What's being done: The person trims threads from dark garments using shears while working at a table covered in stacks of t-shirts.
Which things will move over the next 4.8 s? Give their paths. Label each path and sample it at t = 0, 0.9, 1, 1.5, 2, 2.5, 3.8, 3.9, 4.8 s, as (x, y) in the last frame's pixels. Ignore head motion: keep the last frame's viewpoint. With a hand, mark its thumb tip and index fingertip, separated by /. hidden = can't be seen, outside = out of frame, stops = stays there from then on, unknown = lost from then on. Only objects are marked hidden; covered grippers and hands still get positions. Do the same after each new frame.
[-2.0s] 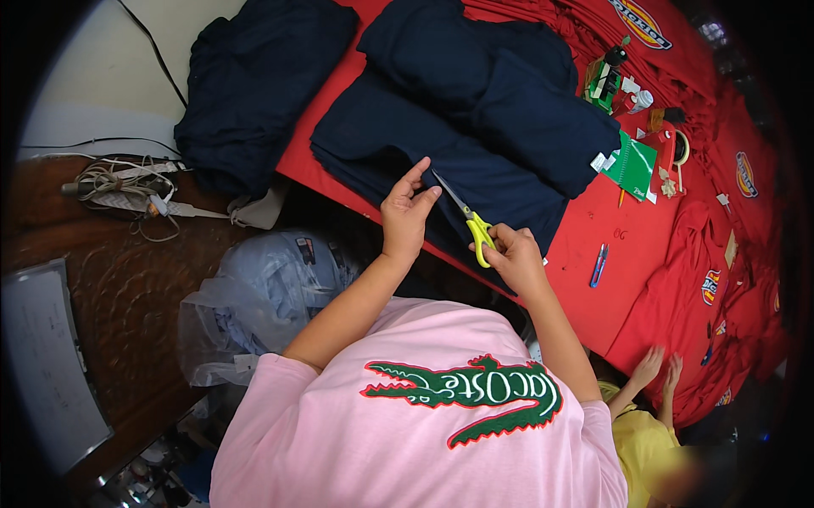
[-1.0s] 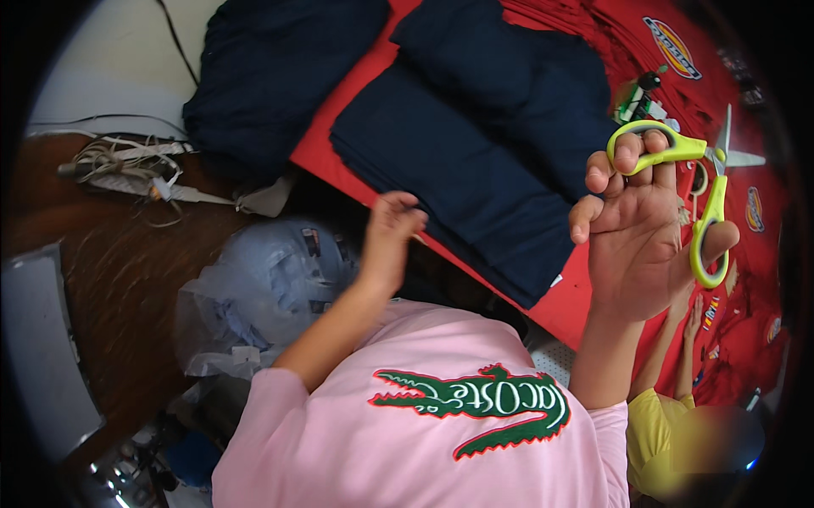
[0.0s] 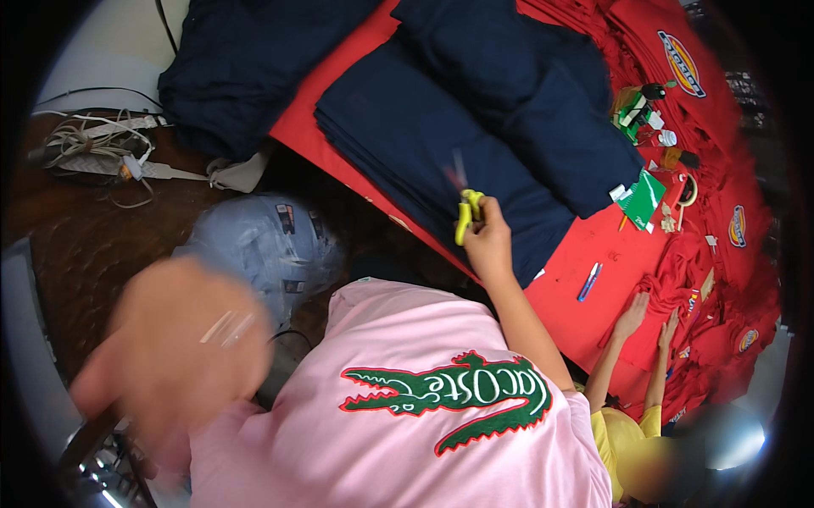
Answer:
yellow-green handled scissors: (467, 201) (469, 202) (463, 200) (461, 204) (453, 191) (442, 179) (423, 153) (422, 151) (410, 142)
navy blue t-shirt: (439, 155) (451, 153) (449, 151) (451, 153) (449, 144) (449, 138) (445, 122) (443, 121) (436, 121)
left hand: (186, 394)/(222, 416) (426, 179)/(414, 135) (426, 181)/(413, 133) (420, 171)/(404, 129) (421, 171)/(399, 123) (412, 161)/(386, 110) (394, 134)/(377, 85) (392, 133)/(374, 83) (371, 114)/(351, 68)
right hand: (457, 224)/(472, 205) (472, 234)/(491, 222) (467, 233)/(486, 220) (463, 233)/(483, 232) (455, 219)/(479, 218) (444, 209)/(467, 207) (422, 182)/(446, 185) (424, 179)/(446, 182) (411, 170)/(434, 174)

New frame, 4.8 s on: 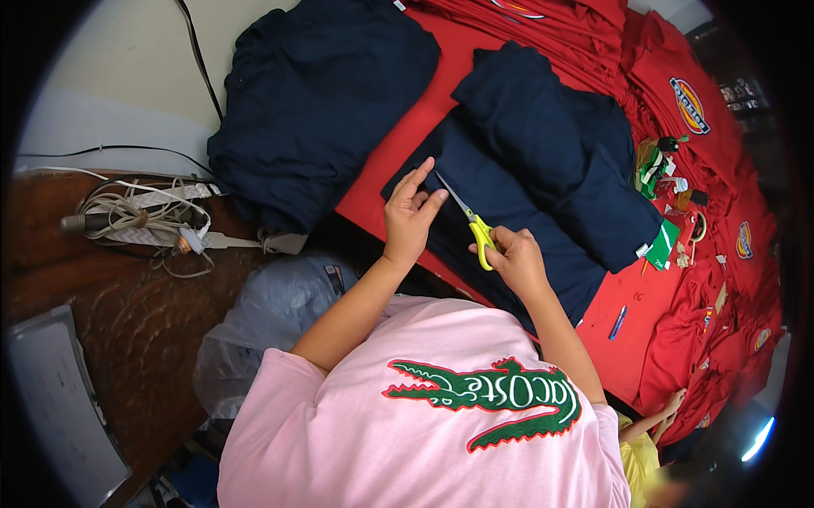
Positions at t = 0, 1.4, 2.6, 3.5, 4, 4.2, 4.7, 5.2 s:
yellow-green handled scissors: (474, 222) (560, 273) (514, 223) (588, 318) (578, 308) (653, 258) (606, 316) (589, 327)
navy blue t-shirt: (499, 206) (506, 225) (495, 209) (507, 232) (502, 235) (541, 218) (592, 213) (592, 213)
left hand: (442, 199)/(422, 153) (446, 209)/(428, 156) (445, 197)/(426, 147) (390, 199)/(394, 186) (375, 195)/(374, 201) (424, 106)/(431, 111) (520, 302)/(524, 295) (528, 249)/(510, 214)
right hand: (477, 249)/(496, 251) (537, 286)/(542, 294) (499, 247)/(506, 253) (561, 313)/(573, 317) (558, 315)/(566, 310) (623, 271)/(624, 261) (600, 325)/(592, 321) (581, 339)/(581, 335)

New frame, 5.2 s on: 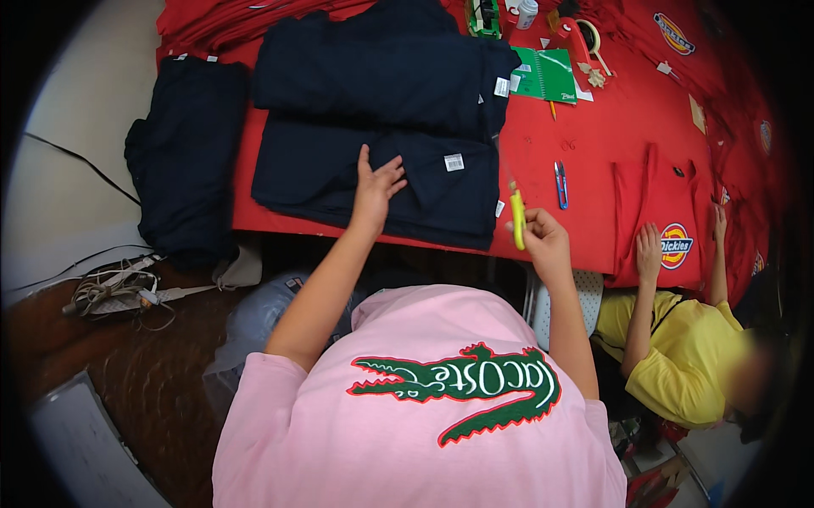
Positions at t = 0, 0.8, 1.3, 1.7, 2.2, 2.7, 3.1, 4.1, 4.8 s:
yellow-green handled scissors: (516, 206) (463, 207) (463, 209) (460, 210) (460, 212) (457, 208) (447, 200) (433, 202) (425, 167)
navy blue t-shirt: (388, 171) (375, 166) (375, 166) (376, 166) (374, 166) (372, 157) (372, 150) (372, 155) (364, 173)
left hand: (392, 166)/(368, 148) (427, 182)/(415, 150) (432, 191)/(413, 148) (432, 188)/(412, 148) (425, 185)/(403, 148) (421, 185)/(397, 149) (424, 193)/(395, 150) (396, 187)/(370, 156) (404, 203)/(380, 179)
right hand: (514, 224)/(514, 221) (471, 240)/(487, 219) (473, 238)/(482, 230) (468, 241)/(479, 230) (472, 240)/(480, 230) (471, 235)/(478, 226) (459, 228)/(470, 216) (448, 227)/(457, 214) (417, 201)/(425, 197)

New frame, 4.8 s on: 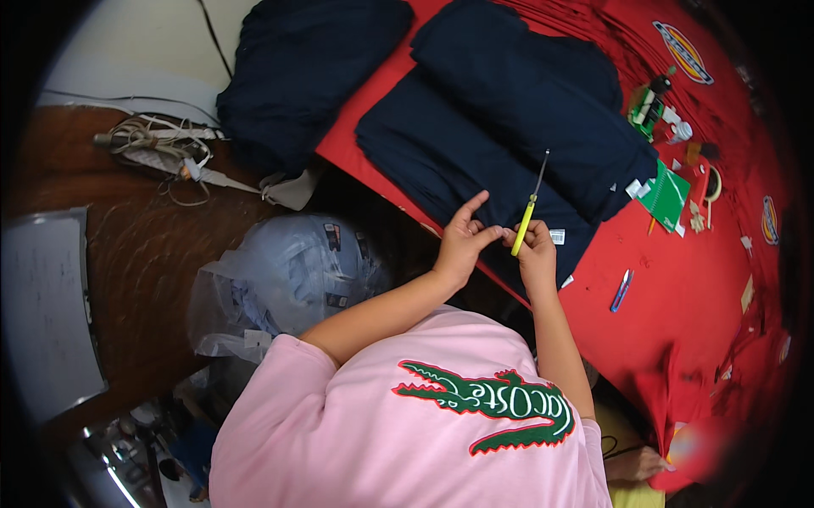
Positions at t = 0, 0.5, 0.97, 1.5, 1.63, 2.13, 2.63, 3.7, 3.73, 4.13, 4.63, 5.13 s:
yellow-green handled scissors: (530, 208) (544, 245) (580, 248) (533, 235) (538, 242) (705, 184) (551, 283) (560, 282) (563, 279) (555, 285) (544, 268) (542, 258)
navy blue t-shirt: (473, 178) (472, 182) (481, 184) (480, 192) (479, 192) (534, 112) stops
navy blue t-shirt: hidden hidden hidden hidden hidden (478, 185) (478, 185) (488, 196) (493, 192) (489, 191) (491, 186) (497, 185)
left hand: (498, 229)/(485, 193) (380, 135)/(365, 118) (385, 132)/(367, 98) (361, 147)/(366, 136) (355, 137)/(355, 133) (443, 7)/outside (482, 243)/(486, 239) (506, 242)/(506, 242) (507, 231)/(509, 232) (517, 231)/(524, 216) (525, 219)/(530, 197) (532, 237)/(541, 192)
right hand: (507, 232)/(515, 233) (524, 273)/(536, 267) (548, 263)/(562, 259) (516, 256)/(537, 262) (518, 264)/(533, 265) (666, 163)/(666, 169) (530, 292)/(529, 299) (551, 304)/(557, 302) (551, 303)/(557, 300) (550, 309)/(557, 304) (541, 298)/(556, 292) (535, 287)/(549, 283)

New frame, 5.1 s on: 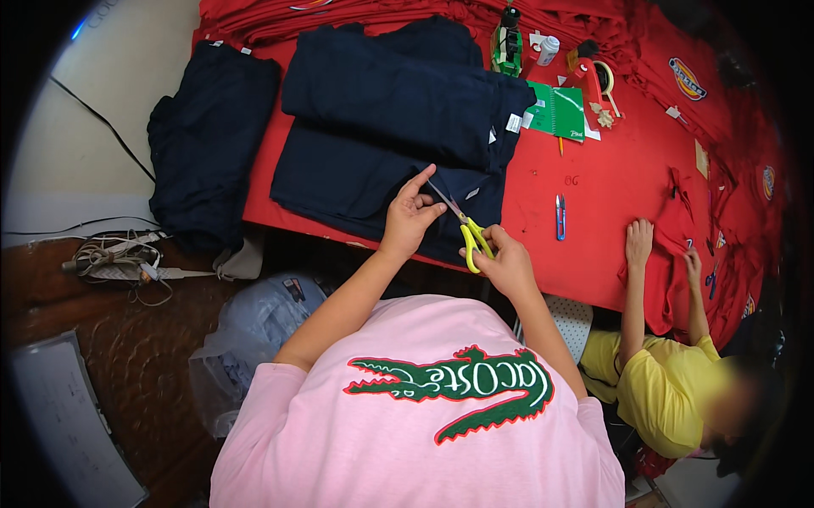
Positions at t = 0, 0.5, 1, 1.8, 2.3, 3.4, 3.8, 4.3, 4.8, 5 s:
yellow-green handled scissors: (466, 225) (467, 227) (463, 227) (455, 222) (451, 224) (459, 210) (421, 199) (405, 212) (405, 212) (397, 211)
navy blue t-shirt: (388, 180) (390, 180) (388, 179) (385, 174) (383, 174) (367, 192) (367, 183) (353, 178) stops
left hand: (445, 210)/(435, 168) (442, 204)/(431, 165) (437, 202)/(421, 167) (432, 207)/(414, 170) (421, 202)/(400, 169) (398, 233)/(385, 217) (384, 205)/(367, 190) (373, 207)/(352, 180) (369, 206)/(347, 180) (363, 203)/(337, 176)
right hand: (470, 253)/(484, 243) (472, 251)/(480, 245) (471, 253)/(475, 248) (463, 247)/(470, 239) (464, 247)/(470, 242) (453, 237)/(468, 235) (433, 222)/(439, 208) (419, 233)/(429, 214) (423, 232)/(429, 221) (414, 229)/(420, 216)

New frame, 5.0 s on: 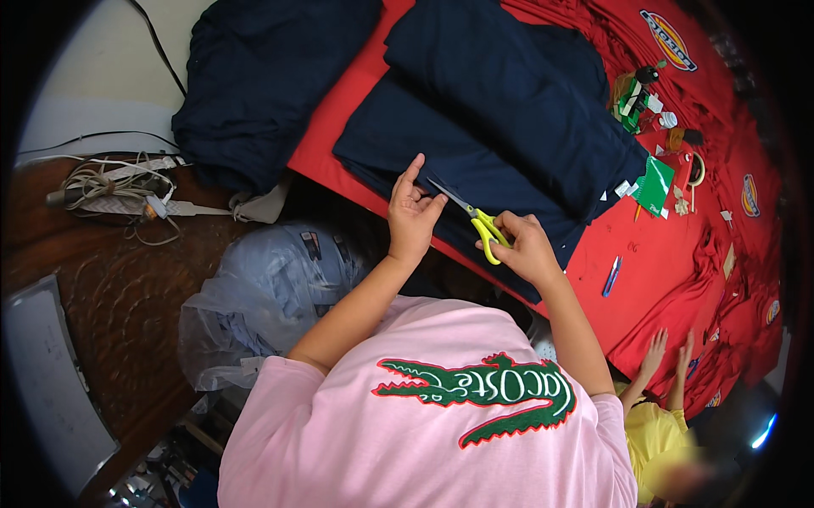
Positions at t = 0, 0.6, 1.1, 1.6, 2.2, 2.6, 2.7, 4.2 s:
yellow-green handled scissors: (477, 218) (462, 205) (454, 197) (444, 185) (431, 176) (422, 172) (419, 166) (609, 298)
navy blue t-shirt: (458, 171) (457, 170) (455, 167) (457, 162) (453, 156) (454, 152) (451, 150) (462, 189)
left hand: (445, 198)/(424, 157) (428, 187)/(404, 144) (416, 186)/(390, 144) (420, 179)/(386, 128) (404, 165)/(375, 119) (392, 155)/(360, 110) (392, 157)/(360, 108) (342, 145)/(345, 128)
right hand: (490, 245)/(499, 233) (479, 234)/(486, 222) (471, 224)/(477, 215) (461, 215)/(469, 205) (446, 205)/(455, 194) (435, 202)/(446, 188) (432, 197)/(443, 183) (585, 291)/(583, 294)

